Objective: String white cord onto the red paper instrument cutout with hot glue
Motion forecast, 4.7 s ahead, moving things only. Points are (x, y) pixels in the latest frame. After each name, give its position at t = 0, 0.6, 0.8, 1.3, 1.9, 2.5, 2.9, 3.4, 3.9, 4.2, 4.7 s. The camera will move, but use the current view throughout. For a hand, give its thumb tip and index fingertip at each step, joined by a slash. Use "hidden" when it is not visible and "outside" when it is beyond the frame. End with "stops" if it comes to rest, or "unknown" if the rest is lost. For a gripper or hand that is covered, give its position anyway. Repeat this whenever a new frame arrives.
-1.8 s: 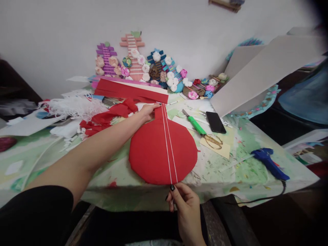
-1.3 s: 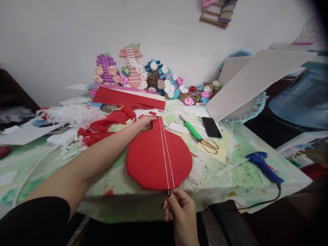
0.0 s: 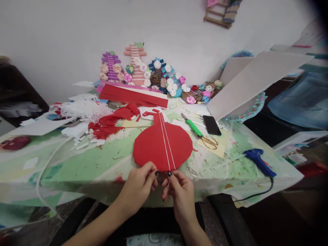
red paper instrument cutout: (163, 145) (162, 145) (162, 143) (164, 136) (162, 139) stops
white cord: (165, 143) (165, 143) (165, 142) (166, 134) (165, 141) stops
blue hot glue gun: (258, 160) (258, 160) (258, 160) (258, 160) (258, 160) (258, 160) (258, 157) (255, 157) (256, 159) (257, 162) (192, 180)
left hand: (157, 172)/(156, 181) (152, 158)/(147, 150) (149, 155)/(146, 147) (149, 148)/(147, 140) (157, 169)/(154, 164) (164, 165)/(167, 168) (164, 166)/(166, 168) (167, 167)/(165, 171) (167, 167)/(164, 171) (167, 168)/(164, 171) (164, 168)/(163, 171)
right hand: (169, 171)/(167, 177) (168, 170)/(168, 174) (166, 167)/(166, 171) (163, 162)/(166, 162) (161, 166)/(166, 163) (167, 171)/(168, 167) (258, 158)/(267, 156) (252, 159)/(265, 161) unknown

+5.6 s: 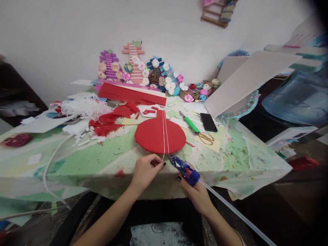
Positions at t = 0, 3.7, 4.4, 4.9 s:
red paper instrument cutout: (160, 135) (160, 135) (160, 134) (159, 128)
blue hot glue gun: (186, 171) hidden (242, 147) (242, 147)
left hand: (162, 163)/(162, 165) (160, 158)/(163, 158) (160, 158)/(162, 158) (161, 152)/(164, 152)

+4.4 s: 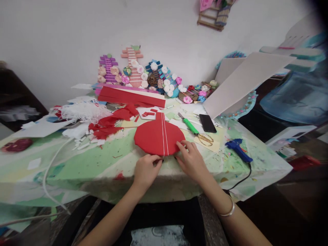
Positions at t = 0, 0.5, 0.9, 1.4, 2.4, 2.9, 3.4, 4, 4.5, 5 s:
red paper instrument cutout: (159, 137) (158, 130) (161, 116) (161, 116) (161, 118) (163, 121) (162, 130) (169, 130) (182, 118) (161, 131)
white cord: (163, 137) (165, 135) (172, 135) (176, 138) (171, 134) (174, 133) (181, 136) (194, 145) (201, 145) (182, 142)
left hand: (159, 160)/(162, 160) (161, 154)/(163, 154) (164, 141)/(168, 141) (172, 146)/(177, 145) (160, 136)/(162, 136) (164, 133)/(165, 134) (170, 136)/(172, 138) (181, 140)/(183, 145) (188, 137)/(189, 141) (171, 139)/(173, 143)
right hand: (180, 155)/(177, 143) (176, 148)/(175, 141) (175, 144)/(171, 143) (174, 146)/(169, 147) (173, 146)/(169, 150) (174, 148)/(173, 160) (171, 151)/(169, 165) (176, 162)/(171, 178) (180, 159)/(173, 169) (169, 152)/(164, 164)

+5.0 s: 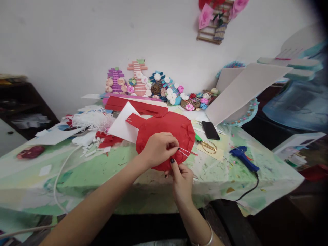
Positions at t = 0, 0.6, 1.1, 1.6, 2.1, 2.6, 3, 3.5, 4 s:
red paper instrument cutout: (164, 139) (157, 150) (153, 149) stops
white cord: (185, 150) (178, 155) (175, 154) stops
small red paper strip: (194, 153) (194, 153) (194, 153) (190, 153) (181, 157) (177, 158) (178, 157) (198, 144) (193, 143)
left hand: (175, 147)/(176, 151) (171, 151)/(173, 154) (169, 151)/(170, 154) stops
right hand: (172, 160)/(168, 172) (168, 162)/(166, 173) (170, 168)/(168, 171) (193, 154)/(188, 153) (185, 158)/(179, 158) (182, 160)/(177, 161) (181, 158)/(177, 158) (200, 143)/(199, 141) (201, 143)/(197, 141)

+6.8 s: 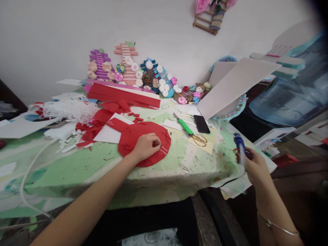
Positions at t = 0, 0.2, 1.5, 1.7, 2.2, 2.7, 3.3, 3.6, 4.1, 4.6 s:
blue hot glue gun: (240, 146) (224, 151) (181, 155) (179, 154) (185, 156) stops
right hand: (236, 152)/(236, 152) (217, 159)/(214, 159) (178, 161)/(184, 168) (176, 161)/(182, 167) (181, 162)/(186, 168) (180, 163)/(183, 168) stops

